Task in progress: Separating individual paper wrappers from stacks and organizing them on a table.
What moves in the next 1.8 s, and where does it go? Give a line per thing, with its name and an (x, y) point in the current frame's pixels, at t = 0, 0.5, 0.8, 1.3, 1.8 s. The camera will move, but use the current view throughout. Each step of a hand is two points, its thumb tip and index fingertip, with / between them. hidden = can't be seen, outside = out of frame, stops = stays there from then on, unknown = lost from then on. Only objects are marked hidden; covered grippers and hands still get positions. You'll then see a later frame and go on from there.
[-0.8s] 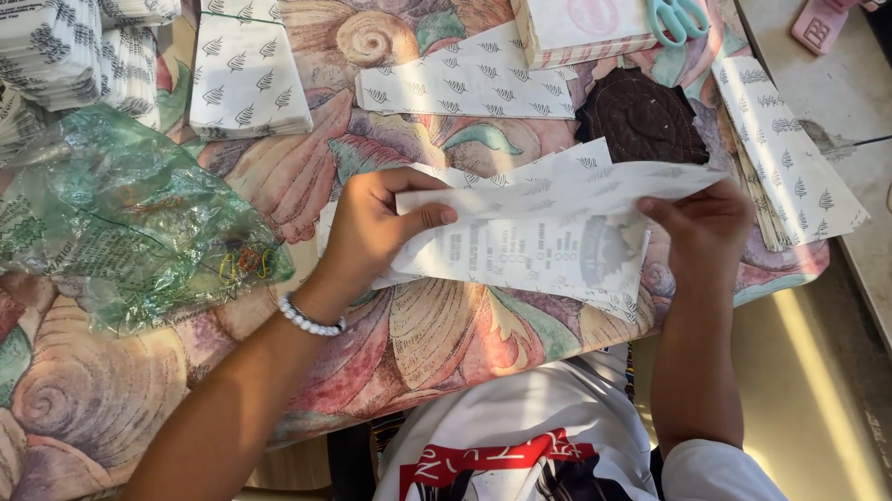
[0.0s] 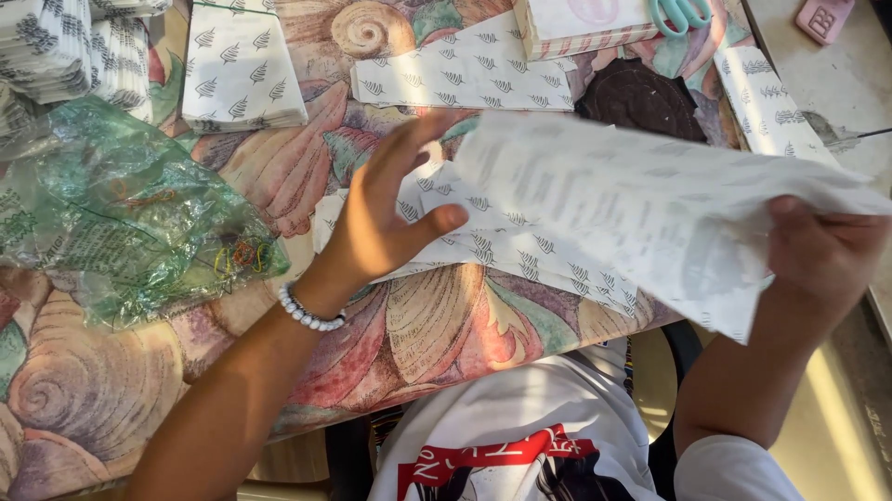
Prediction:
white leaf-print paper wrapper: (641, 209) (737, 145) (553, 215) (543, 247) (543, 247)
white leaf-print paper wrapper: (516, 244) (524, 217) hidden hidden hidden
white leaf-print paper wrapper: (769, 109) (769, 109) (769, 109) (769, 109) (816, 131)
left hand: (464, 213)/(451, 125) (402, 201)/(446, 183) (384, 189)/(427, 182) (510, 289)/(526, 193) (511, 271)/(509, 198)
right hand: (780, 201)/(790, 181) (855, 172)/(852, 143) (681, 230)/(631, 207) (764, 192)/(786, 172) (786, 184)/(779, 188)

